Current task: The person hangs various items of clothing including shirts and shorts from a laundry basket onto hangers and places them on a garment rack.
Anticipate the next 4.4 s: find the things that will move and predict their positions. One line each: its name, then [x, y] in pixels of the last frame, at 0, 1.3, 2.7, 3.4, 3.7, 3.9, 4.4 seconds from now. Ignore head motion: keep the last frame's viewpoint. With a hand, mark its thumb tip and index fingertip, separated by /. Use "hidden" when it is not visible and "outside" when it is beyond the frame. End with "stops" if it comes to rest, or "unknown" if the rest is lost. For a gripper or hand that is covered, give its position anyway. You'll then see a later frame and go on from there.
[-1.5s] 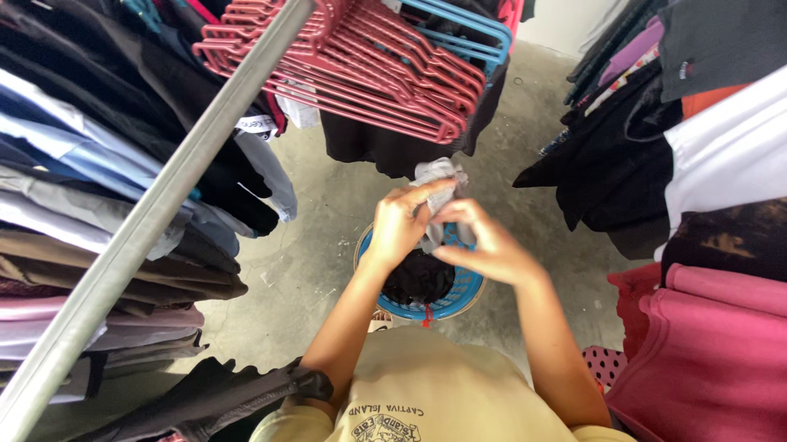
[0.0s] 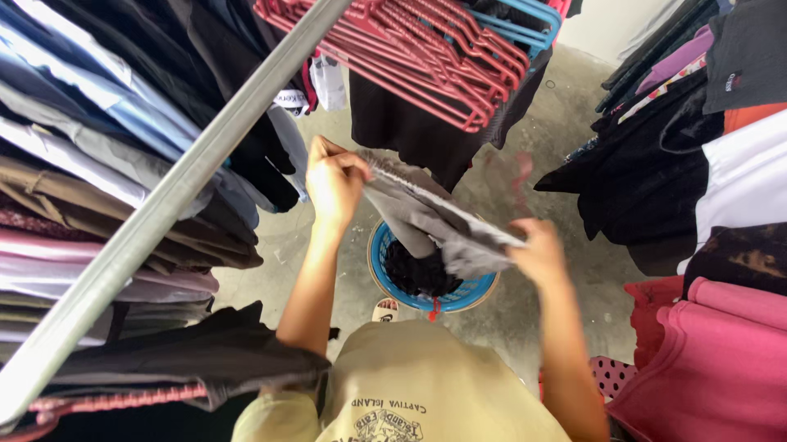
light gray shorts: [430, 221] [469, 280] [465, 234] [462, 240] [452, 235] [476, 257] [483, 290]
red plastic hanger: [523, 184] [533, 245] [493, 188] [511, 194] [547, 223] [560, 217] [540, 229]
left hand: [367, 172]/[377, 172] [410, 182]/[403, 180] [373, 184]/[380, 178] [388, 188]/[390, 182] [403, 191]/[404, 182] [395, 201]/[396, 202] [450, 282]/[438, 277]
right hand: [512, 250]/[514, 226] [590, 341]/[609, 330] [616, 243]/[656, 202] [611, 240]/[638, 217] [553, 236]/[555, 224] [575, 228]/[578, 217] [560, 240]/[561, 226]

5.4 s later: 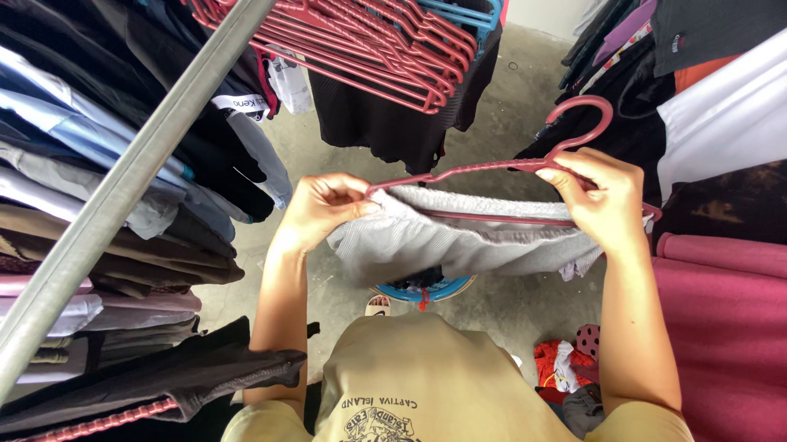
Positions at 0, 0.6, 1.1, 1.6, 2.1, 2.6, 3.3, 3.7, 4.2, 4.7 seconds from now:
light gray shorts: [461, 239] [433, 206] [407, 193] [335, 224] [160, 328] [229, 309] stops
red plastic hanger: [541, 166] [467, 142] [427, 128] [321, 181] [108, 309] [149, 226] stops
dark gray shorts: [425, 263] [425, 263] [425, 263] [425, 263] [425, 263] [425, 263] [429, 243] [422, 245] [453, 221] [462, 194]
left hand: [371, 205]/[370, 194] [455, 221]/[450, 201] [514, 234]/[507, 219] [366, 225]/[367, 242] [392, 303]/[386, 291] [380, 242]/[376, 245] [395, 266]/[394, 264] [394, 265]/[390, 264] [435, 227]/[431, 228] [408, 195]/[397, 199]
right hand: [541, 171]/[553, 160] [482, 154]/[474, 154] [443, 142]/[435, 137] [352, 198]/[320, 178] [142, 327]/[100, 295] [407, 214]/[394, 216] [435, 260]/[433, 255] [419, 263]/[423, 263] [432, 268]/[439, 240] [456, 219]/[453, 212]

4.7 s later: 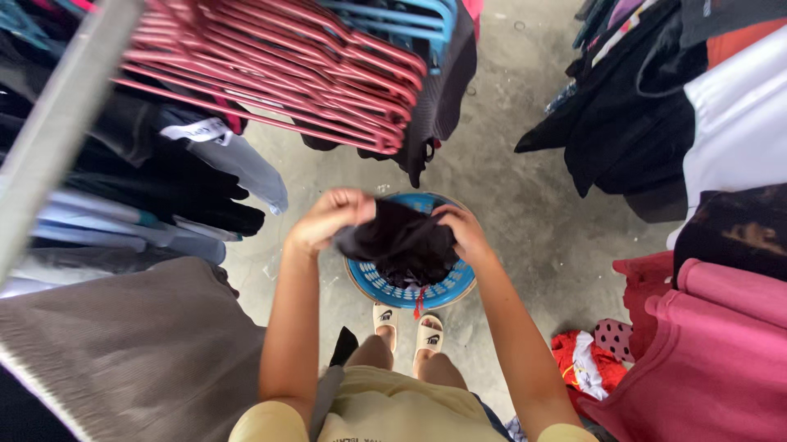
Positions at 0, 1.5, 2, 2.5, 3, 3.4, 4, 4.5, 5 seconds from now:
dark gray shorts: [396, 236] [366, 350] hidden [390, 393] outside hidden hidden outside outside
left hand: [368, 207]/[356, 213] [355, 213]/[389, 207] [410, 275]/[409, 238] [412, 227]/[453, 234] [388, 222]/[390, 212] [452, 243]/[428, 219] [310, 181]/[325, 189] [250, 194]/[254, 143] [165, 197]/[140, 141]
right hand: [441, 221]/[438, 212] [558, 201]/[532, 201] [462, 208]/[435, 204] [496, 222]/[487, 222] [496, 214]/[498, 238] [475, 216]/[452, 198] [497, 235]/[507, 215] [378, 194]/[385, 154] [298, 67]/[302, 45]

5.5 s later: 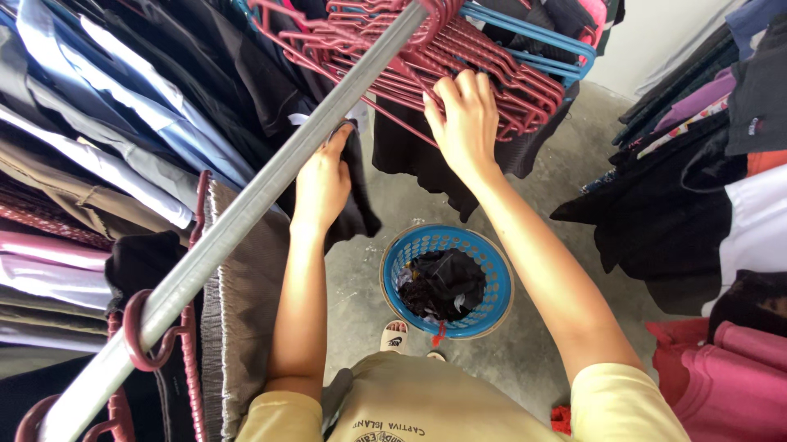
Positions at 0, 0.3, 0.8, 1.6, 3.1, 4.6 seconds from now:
dark gray shorts: [348, 203] [343, 210] [404, 247] [449, 278] [437, 271] [468, 293]
red plastic hanger: [393, 80] [420, 92] [460, 199] [482, 255] [497, 218] [496, 249]
left hand: [333, 164]/[345, 124] [315, 165]/[319, 129] [390, 220]/[410, 196] [388, 205]/[381, 205] [383, 208]/[379, 208] [398, 224]/[396, 218]
right hand: [425, 97]/[439, 95] [446, 129]/[452, 121] [431, 257]/[456, 244] [521, 308]/[524, 310] [526, 281]/[526, 262] [543, 295]/[545, 289]

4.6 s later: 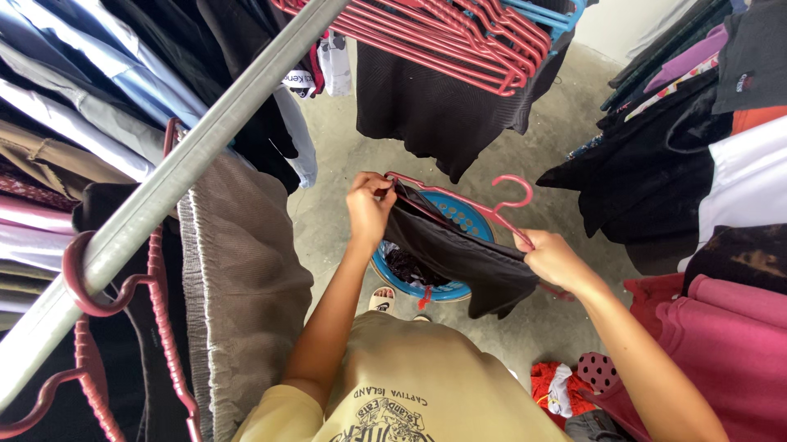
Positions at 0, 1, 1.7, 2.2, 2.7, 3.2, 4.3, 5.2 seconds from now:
light gray shorts: [243, 282] [243, 282] [243, 282] [243, 282] [246, 293] [192, 294] stops
dark gray shorts: [461, 258] [454, 217] [444, 212] [432, 222] [376, 229] [304, 255] [250, 298] [250, 298]
red plastic hanger: [489, 212] [488, 155] [497, 158] [489, 181] [333, 191] [216, 197] hidden hidden
maroon patterned shorts: hidden hidden hidden hidden hidden hidden [429, 270] [475, 258]
left hand: [390, 189]/[388, 183] [364, 169]/[356, 185] [366, 164]/[357, 158] [360, 154]/[353, 147] [258, 223]/[264, 208] [359, 276]/[361, 274] [430, 269]/[432, 270] [478, 254]/[477, 251]
right hand: [536, 258]/[538, 251] [581, 221]/[606, 171] [575, 216]/[617, 167] [529, 242]/[524, 230] [378, 229]/[349, 225] [260, 239]/[246, 213] [491, 266]/[505, 270] [481, 273]/[484, 264]

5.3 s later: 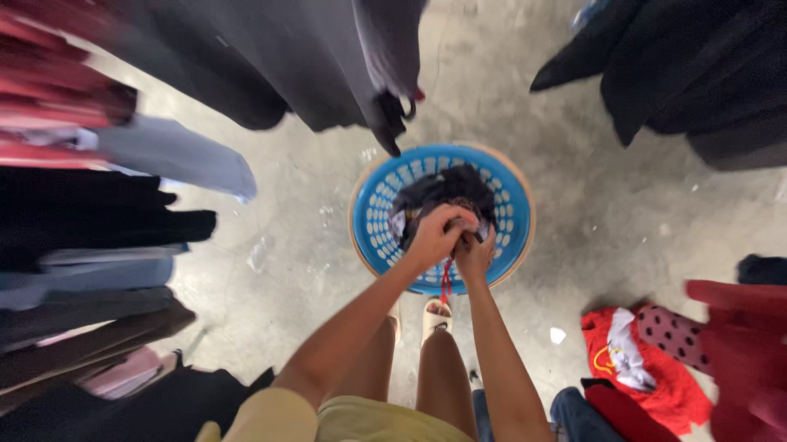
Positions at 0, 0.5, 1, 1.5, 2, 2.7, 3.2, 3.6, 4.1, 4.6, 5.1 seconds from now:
dark gray shorts: [135, 411] [135, 411] [135, 411] [135, 411] [135, 411] [135, 411] [135, 411] [53, 374] outside hidden hidden
maroon patterned shorts: [461, 227] [383, 220] [233, 224] [79, 274] [117, 424] [47, 429] [101, 433] [11, 432] [30, 436] outside outside
left hand: [462, 224]/[466, 221] [259, 225]/[280, 181] [209, 256]/[244, 225] [58, 303]/[79, 260] [3, 340]/[12, 292] outside outside outside outside outside outside
right hand: [459, 237]/[465, 226] [557, 234]/[565, 236] unknown

